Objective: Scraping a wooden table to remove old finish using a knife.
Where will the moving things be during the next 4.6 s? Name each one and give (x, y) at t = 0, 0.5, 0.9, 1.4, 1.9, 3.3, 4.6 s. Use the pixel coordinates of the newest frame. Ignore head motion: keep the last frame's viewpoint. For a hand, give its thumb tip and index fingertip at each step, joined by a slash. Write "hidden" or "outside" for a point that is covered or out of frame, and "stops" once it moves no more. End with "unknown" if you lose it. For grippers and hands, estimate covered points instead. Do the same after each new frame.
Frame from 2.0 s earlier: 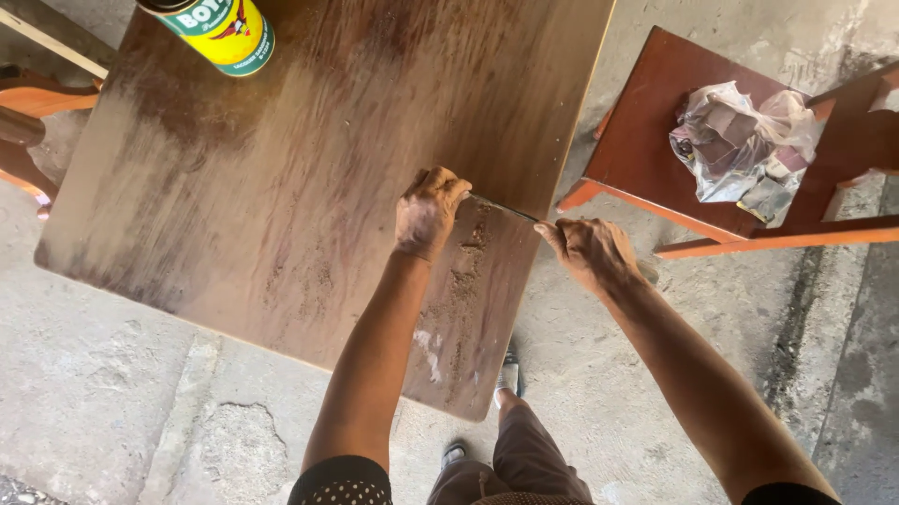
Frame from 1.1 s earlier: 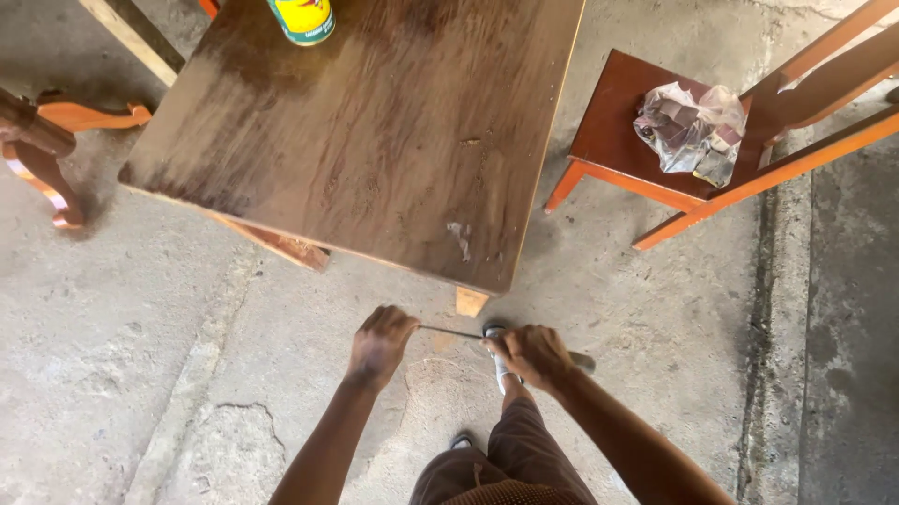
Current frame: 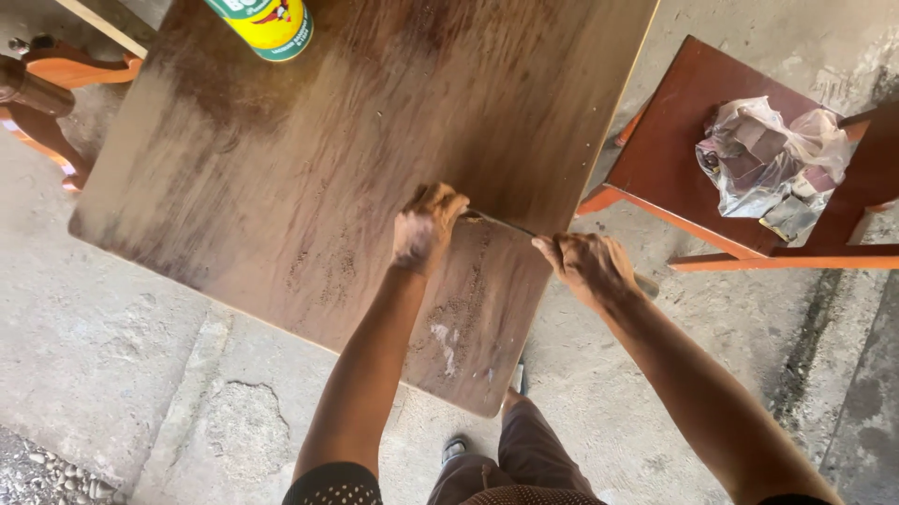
long knife with wooden handle: (525, 233) (468, 361) (450, 410) (540, 216) (533, 273) (607, 294) (547, 279)
left hand: (465, 206)/(465, 202) (402, 334)/(404, 331) (377, 386)/(377, 383) (479, 190)/(477, 189) (469, 248)/(469, 247) outside outside
right hand: (534, 242)/(561, 258) (478, 378)/(501, 376) (461, 425)/(478, 418) (552, 229)/(581, 245) (545, 284)/(574, 300) (614, 325)/(608, 321) (563, 297)/(569, 297)

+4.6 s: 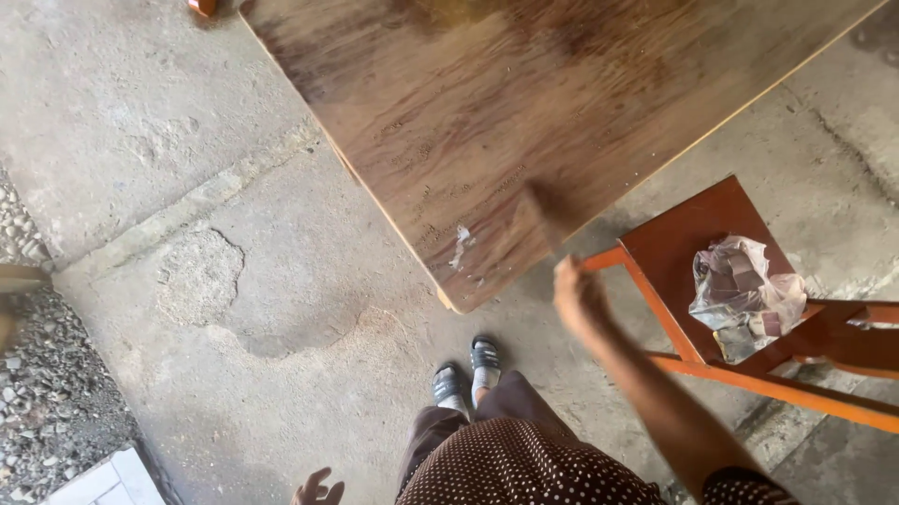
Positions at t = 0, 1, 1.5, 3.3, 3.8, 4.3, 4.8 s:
long knife with wooden handle: (556, 250) (587, 202) (529, 208) (652, 162) (484, 288) (538, 274) (652, 179)
left hand: (341, 475)/(324, 465) (389, 458)/(373, 446) (381, 497)/(363, 490) unknown
right hand: (559, 268)/(562, 273) (583, 216)/(586, 228) (521, 230)/(524, 237) (651, 179)/(651, 184) (489, 298)/(490, 301) (544, 282)/(545, 284) (644, 210)/(642, 209)

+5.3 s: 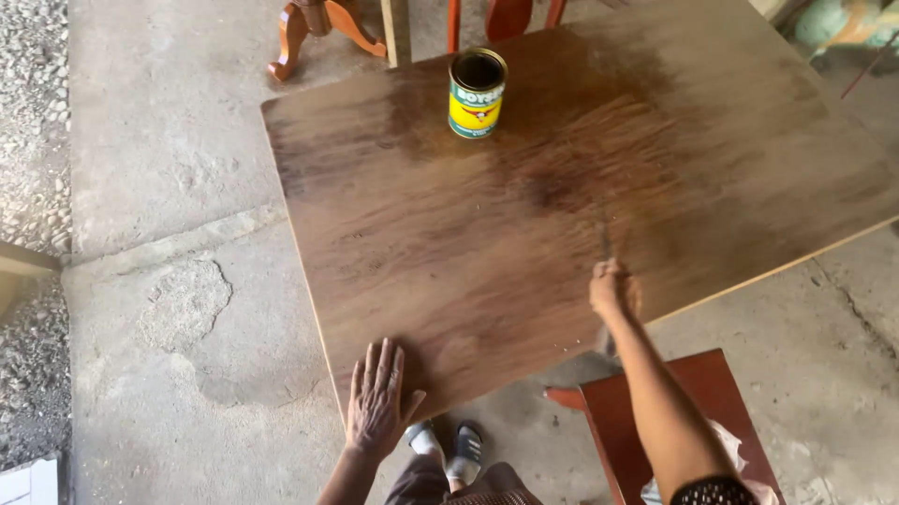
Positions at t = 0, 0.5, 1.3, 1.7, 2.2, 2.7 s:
long knife with wooden handle: (607, 252) (433, 273) (511, 203) (369, 267) (332, 270) (329, 289)
left hand: (424, 394)/(395, 347) (397, 359)/(354, 322) (351, 348)/(308, 351) (355, 346)/(332, 354) (353, 355)/(334, 367) (350, 354)/(332, 366)
right hand: (599, 264)/(591, 279) (436, 283)/(442, 297) (499, 238)/(502, 232) (377, 276)/(379, 277) (345, 276)/(352, 285) (354, 284)/(358, 294)

